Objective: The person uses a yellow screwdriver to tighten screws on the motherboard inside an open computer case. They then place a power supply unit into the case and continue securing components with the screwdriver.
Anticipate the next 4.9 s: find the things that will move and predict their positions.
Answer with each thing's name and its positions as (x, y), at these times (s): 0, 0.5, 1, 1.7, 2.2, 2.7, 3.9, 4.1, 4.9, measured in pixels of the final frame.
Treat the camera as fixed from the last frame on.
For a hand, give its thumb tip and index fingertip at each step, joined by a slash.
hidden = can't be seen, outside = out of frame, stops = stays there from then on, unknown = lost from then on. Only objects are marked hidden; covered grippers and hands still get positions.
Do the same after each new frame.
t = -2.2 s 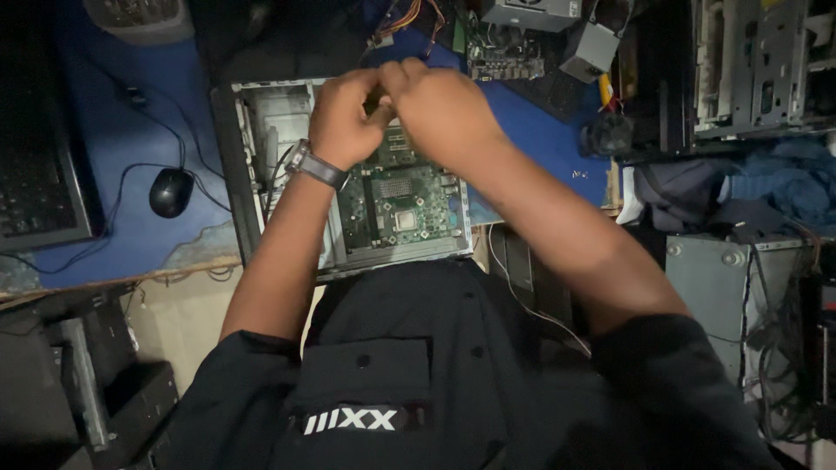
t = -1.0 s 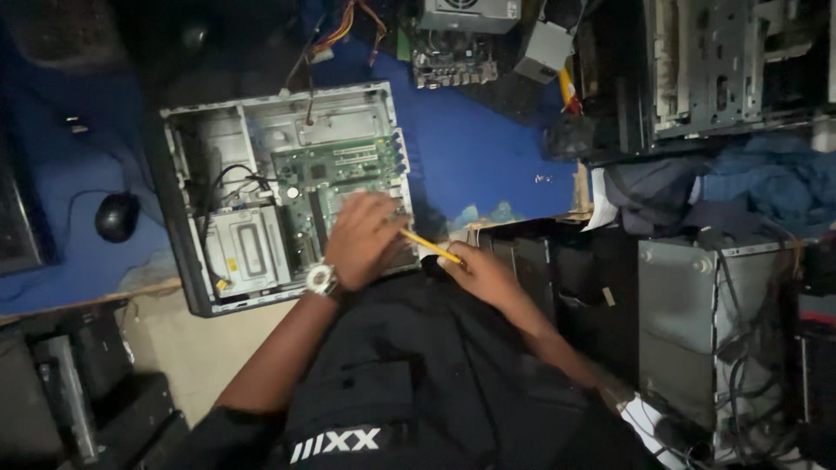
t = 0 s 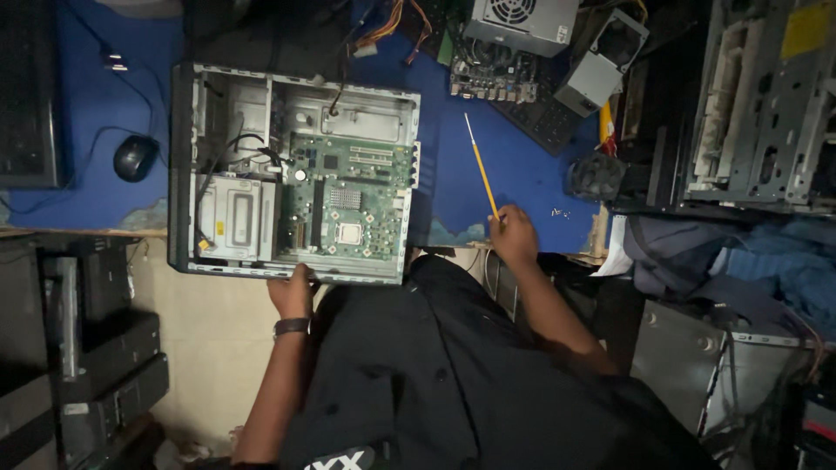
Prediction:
open computer case: (295, 175) (275, 190) (256, 172) (260, 156) (286, 150) stops
grey power supply with yellow label: (522, 23) (522, 23) (522, 23) outside outside (511, 63) (346, 192) (354, 152) (356, 133)
left hand: (303, 267)/(294, 260) (266, 281)/(255, 274) (221, 252)/(209, 244) (220, 258)/(213, 250) (228, 309)/(220, 304) (309, 219)/(300, 196) (316, 212)/(300, 158) (336, 181)/(311, 139) (294, 184)/(273, 151)
right hand: (492, 217)/(501, 215) (475, 207)/(488, 189) (392, 166)/(406, 138) (481, 53)/outside (508, 25)/outside (522, 99)/(545, 58) (393, 193)/(369, 155) (387, 162)/(367, 125) (375, 155)/(362, 118)

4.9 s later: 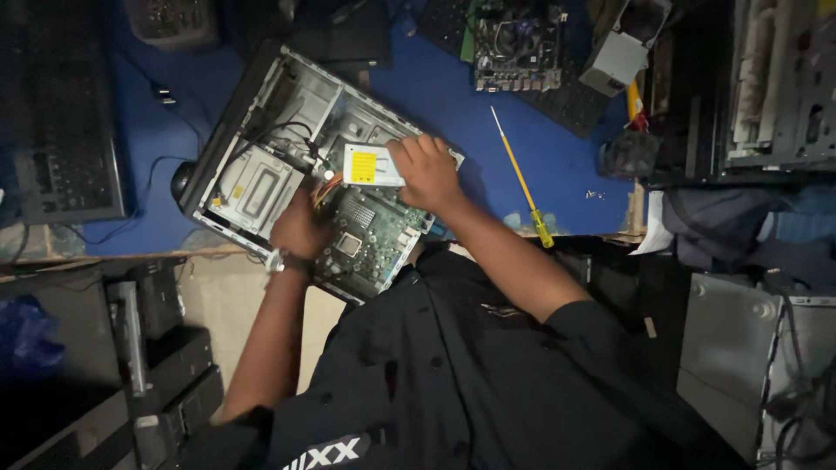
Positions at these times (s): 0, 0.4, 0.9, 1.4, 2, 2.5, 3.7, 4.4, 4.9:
open computer case: (321, 172) (321, 172) (321, 172) (321, 172) (321, 172) (321, 172) (321, 172) (321, 172) (328, 197)
grey power supply with yellow label: (384, 164) (382, 162) (396, 151) (393, 142) (402, 154) (396, 163) (394, 171) (391, 171) (400, 164)
left hand: (331, 215)/(310, 185) (302, 227)/(281, 205) (330, 193)/(316, 155) (328, 184)/(317, 153) (406, 161)/(366, 125) (407, 174)/(381, 138) (408, 176)/(382, 142) (402, 176)/(371, 137) (444, 234)/(442, 205)
right hand: (406, 181)/(390, 146) (389, 190)/(385, 146) (405, 180)/(402, 137) (406, 178)/(404, 150) (471, 230)/(489, 200) (443, 226)/(460, 184) (441, 208)/(449, 210) (449, 207)/(451, 203) (529, 243)/(552, 224)

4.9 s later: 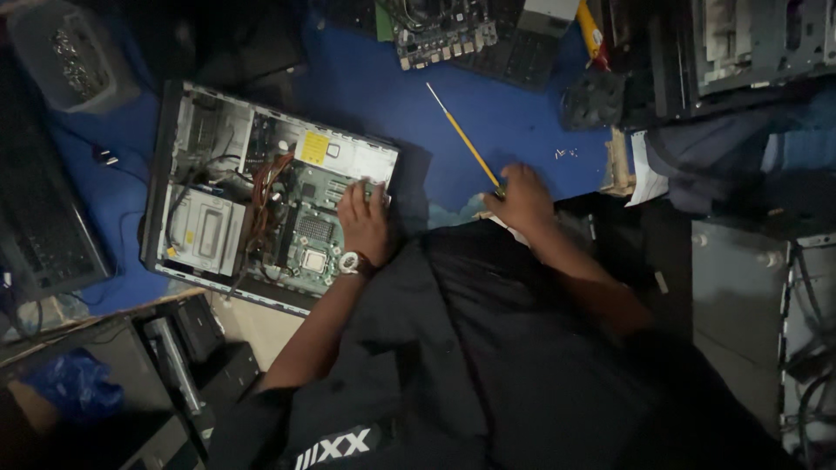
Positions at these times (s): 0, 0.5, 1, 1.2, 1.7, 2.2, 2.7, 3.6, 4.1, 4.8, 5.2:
open computer case: (268, 201) (270, 195) (270, 196) (291, 177) stops
yellow screwdriver: (470, 146) (474, 145) (495, 163) (486, 169) (559, 169) (616, 222) (614, 213) (482, 220) (463, 246) (504, 222) (523, 213)
small silver screw: hidden hidden hidden hidden hidden hidden hidden (415, 183) (384, 219) (426, 194) (457, 177)
left hand: (392, 209)/(379, 181) (382, 225)/(378, 221) (391, 230)/(377, 216) (416, 216)/(392, 193) (522, 149)/(525, 144) (569, 85)/(581, 71) (560, 87)/(562, 82) (406, 184)/(408, 173) (374, 220)/(378, 211) (420, 196)/(421, 189) (449, 176)/(450, 172)
right hand: (484, 197)/(504, 172) (499, 196)/(504, 183) (525, 214)/(525, 202) (522, 222)/(528, 215) (580, 223)/(583, 223) (626, 265)/(626, 272) (628, 259)/(627, 262) (521, 255)/(523, 256) (497, 283)/(502, 279) (550, 251)/(558, 242) (566, 240)/(571, 238)

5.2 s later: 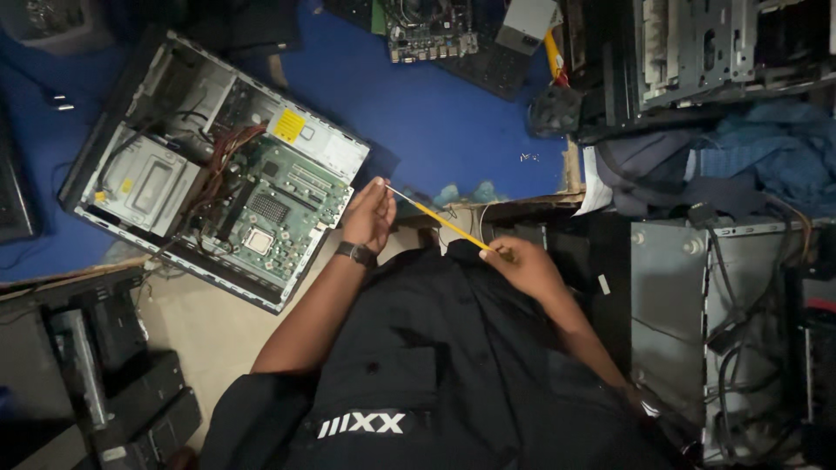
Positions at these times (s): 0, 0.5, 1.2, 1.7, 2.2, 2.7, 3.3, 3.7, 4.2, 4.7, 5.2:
yellow screwdriver: (449, 225) (449, 220) (440, 208) (436, 202) (438, 203) (436, 201) (436, 201) (435, 199) (439, 197) stops
small silver screw: (387, 185) (389, 180) (383, 166) (375, 162) stops
left hand: (378, 183)/(380, 179) (382, 186)/(387, 178) (385, 175)/(382, 165) (389, 177)/(376, 162) (389, 180)/(376, 162) (394, 175)/(393, 165) (395, 167)/(396, 174) (396, 172)/(397, 166) (334, 141)/(297, 118) (330, 140)/(281, 107) (327, 142)/(282, 107)
right hand: (483, 253)/(490, 252) (486, 252)/(493, 254) (473, 245)/(480, 245) (472, 237)/(476, 238) (471, 237)/(476, 238) (471, 243)/(477, 228) (480, 238)/(484, 234) (484, 231)/(487, 231) (479, 235)/(482, 234) (483, 235)/(490, 227) (489, 229)/(498, 231)

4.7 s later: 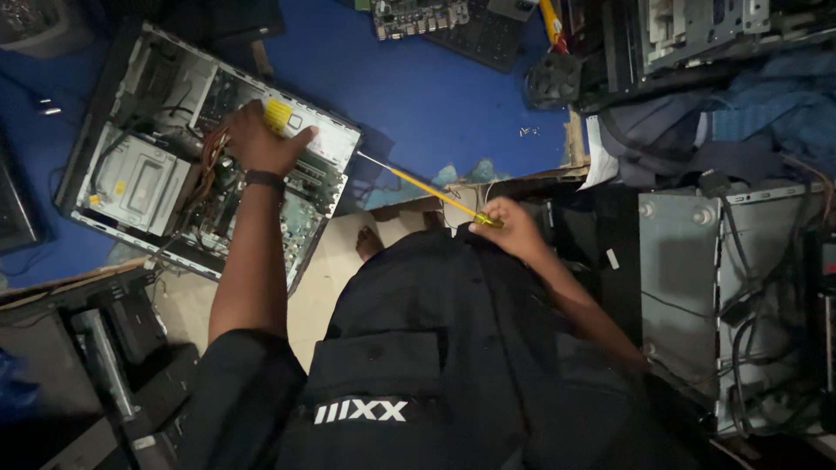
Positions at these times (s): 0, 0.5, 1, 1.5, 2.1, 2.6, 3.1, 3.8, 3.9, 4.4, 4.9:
left hand: (312, 136)/(259, 104) (310, 139)/(261, 103) (308, 136)/(262, 104) (308, 135)/(261, 101) (310, 135)/(264, 96) (311, 138)/(270, 97) (312, 137)/(273, 98) (312, 141)/(271, 99) (313, 141)/(273, 98) (314, 143)/(279, 104) (314, 141)/(275, 96)
right hand: (474, 228)/(480, 219) (480, 222)/(490, 223) (487, 219)/(492, 219) (484, 211)/(490, 214) (482, 203)/(491, 225) (485, 206)/(490, 227) (490, 199)/(494, 230) (489, 215)/(498, 216) (492, 212)/(499, 222) (496, 194)/(502, 211) (494, 202)/(506, 218)

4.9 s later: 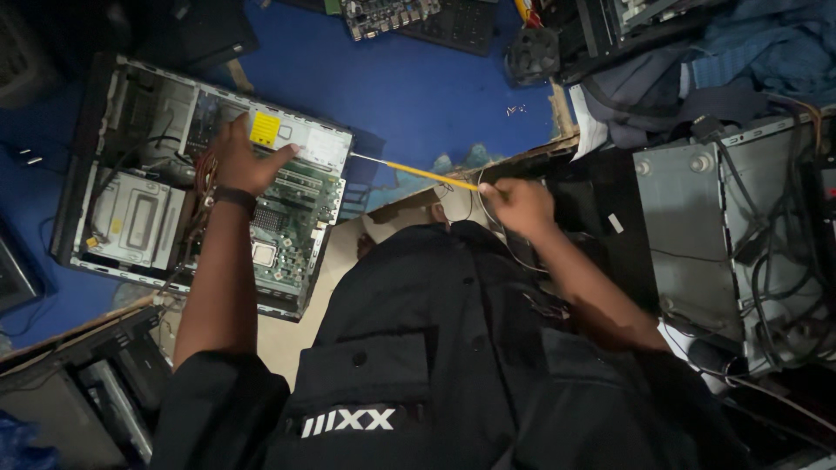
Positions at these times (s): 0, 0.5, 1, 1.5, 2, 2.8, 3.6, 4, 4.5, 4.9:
yellow screwdriver: (430, 176) (430, 177) (431, 178) (441, 174) (444, 177) (529, 159) (575, 151) (554, 151) (490, 186) (472, 213)
small silver screw: hidden hidden hidden hidden hidden hidden (504, 79) (495, 107) (420, 156) (395, 188)
left hand: (294, 152)/(249, 112) (295, 151)/(250, 110) (296, 152)/(258, 112) (294, 157)/(262, 116) (298, 158)/(265, 117) (447, 101)/(449, 93) (500, 81)/(497, 78) (494, 110)/(492, 109) (424, 158)/(425, 153) (393, 186)/(398, 181)
right hand: (482, 189)/(497, 203) (480, 204)/(487, 195) (476, 200)/(480, 204) (488, 200)/(495, 195) (493, 181)/(496, 201) (571, 192)/(562, 216) (613, 197)/(602, 213) (599, 191)/(591, 209) (547, 205)/(545, 219) (532, 232)/(532, 244)

